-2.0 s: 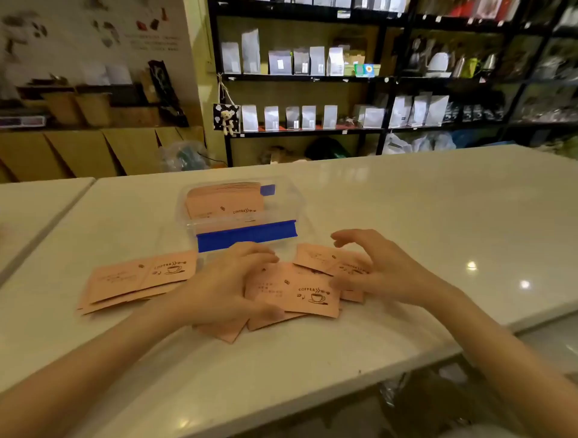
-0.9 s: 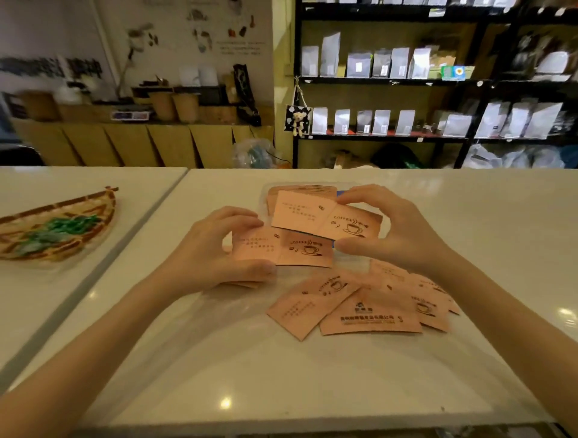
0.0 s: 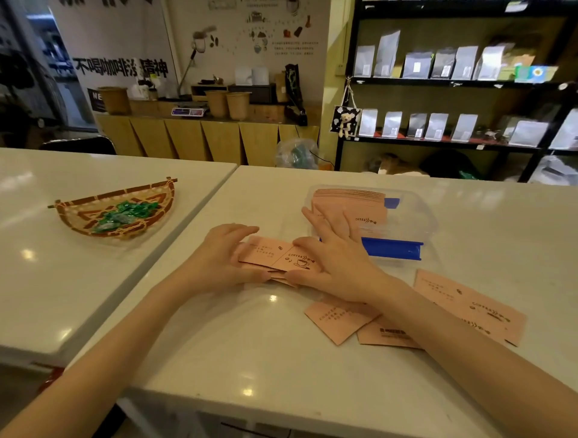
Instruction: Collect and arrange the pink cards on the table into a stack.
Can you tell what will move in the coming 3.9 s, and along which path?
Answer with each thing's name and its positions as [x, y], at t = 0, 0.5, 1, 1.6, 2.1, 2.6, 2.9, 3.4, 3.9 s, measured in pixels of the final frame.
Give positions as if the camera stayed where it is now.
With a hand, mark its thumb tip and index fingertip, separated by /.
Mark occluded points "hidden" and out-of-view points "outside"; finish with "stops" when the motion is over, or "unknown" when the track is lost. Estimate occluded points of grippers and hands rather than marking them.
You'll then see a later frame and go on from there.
pink card with coffee cup print: [340, 318] [340, 318] [371, 308] [308, 237] [255, 255] hidden hidden hidden hidden
pink card with logo and text: [388, 333] [388, 333] [416, 331] [381, 264] [279, 239] [281, 254] [263, 251] stops
pink card with coffee cup print: [465, 323] [465, 323] [465, 323] [465, 323] [465, 323] [465, 323] [465, 323] [452, 316] [446, 306]
pink card with coffee cup print: [471, 303] [471, 303] [471, 303] [471, 303] [471, 303] [471, 303] [471, 303] [471, 303] [511, 300]
left hand: [273, 273]/[261, 224] [373, 328]/[356, 271] [366, 340]/[343, 289] [302, 256]/[289, 222] [261, 271]/[263, 232] [284, 264]/[275, 215] [395, 281]/[404, 216] [436, 337]/[436, 274] [428, 319]/[434, 265]
right hand: [285, 271]/[288, 238] [391, 295]/[378, 264] [413, 351]/[403, 297] [393, 288]/[382, 245] [278, 253]/[292, 223] [291, 260]/[297, 227] [398, 235]/[400, 206] [502, 332]/[496, 288] [503, 325]/[499, 280]

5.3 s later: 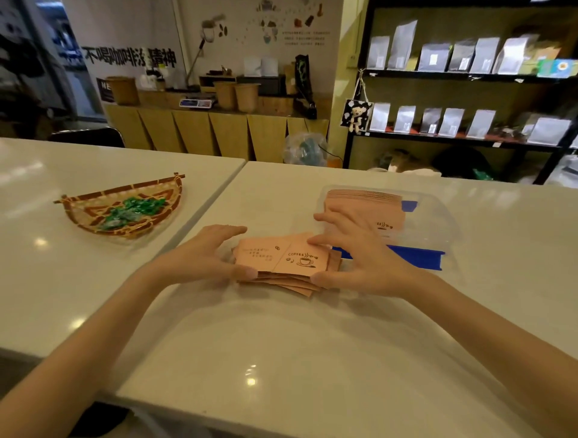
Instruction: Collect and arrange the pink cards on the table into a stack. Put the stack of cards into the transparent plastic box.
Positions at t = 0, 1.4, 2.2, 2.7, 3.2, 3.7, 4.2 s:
stack of pink cards: [285, 269] [287, 268] [360, 275] [374, 285] [372, 289] [377, 291] [383, 290]
left hand: [261, 273]/[254, 227] [262, 273]/[263, 250] [334, 284]/[328, 241] [351, 306]/[356, 257] [346, 304]/[348, 249] [350, 309]/[349, 253] [363, 308]/[348, 259]
right hand: [308, 277]/[301, 237] [293, 274]/[296, 253] [362, 286]/[357, 246] [380, 300]/[382, 248] [383, 315]/[380, 247] [385, 314]/[390, 255] [381, 311]/[394, 263]

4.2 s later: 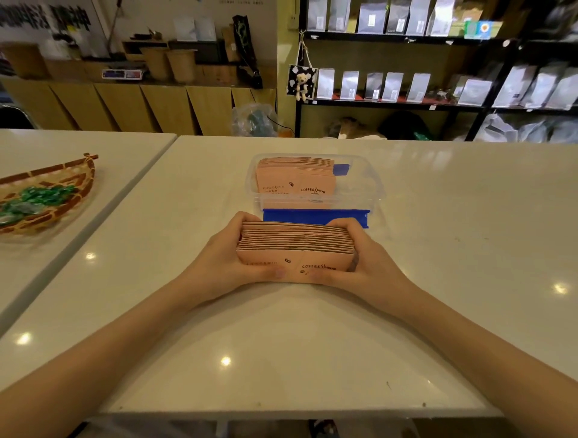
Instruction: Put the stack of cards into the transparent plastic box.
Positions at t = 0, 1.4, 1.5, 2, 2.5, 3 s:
stack of pink cards: [295, 252] [302, 170] [301, 178] [296, 186] stops
left hand: [288, 273]/[273, 227] [286, 171]/[286, 151] [284, 182]/[285, 164] [277, 198]/[281, 176] [273, 194]/[280, 170] [273, 194]/[278, 171]
right hand: [306, 273]/[317, 225] [320, 168]/[314, 149] [316, 179]/[309, 160] [309, 186]/[306, 169] [322, 146]/[311, 161] [332, 135]/[322, 161]

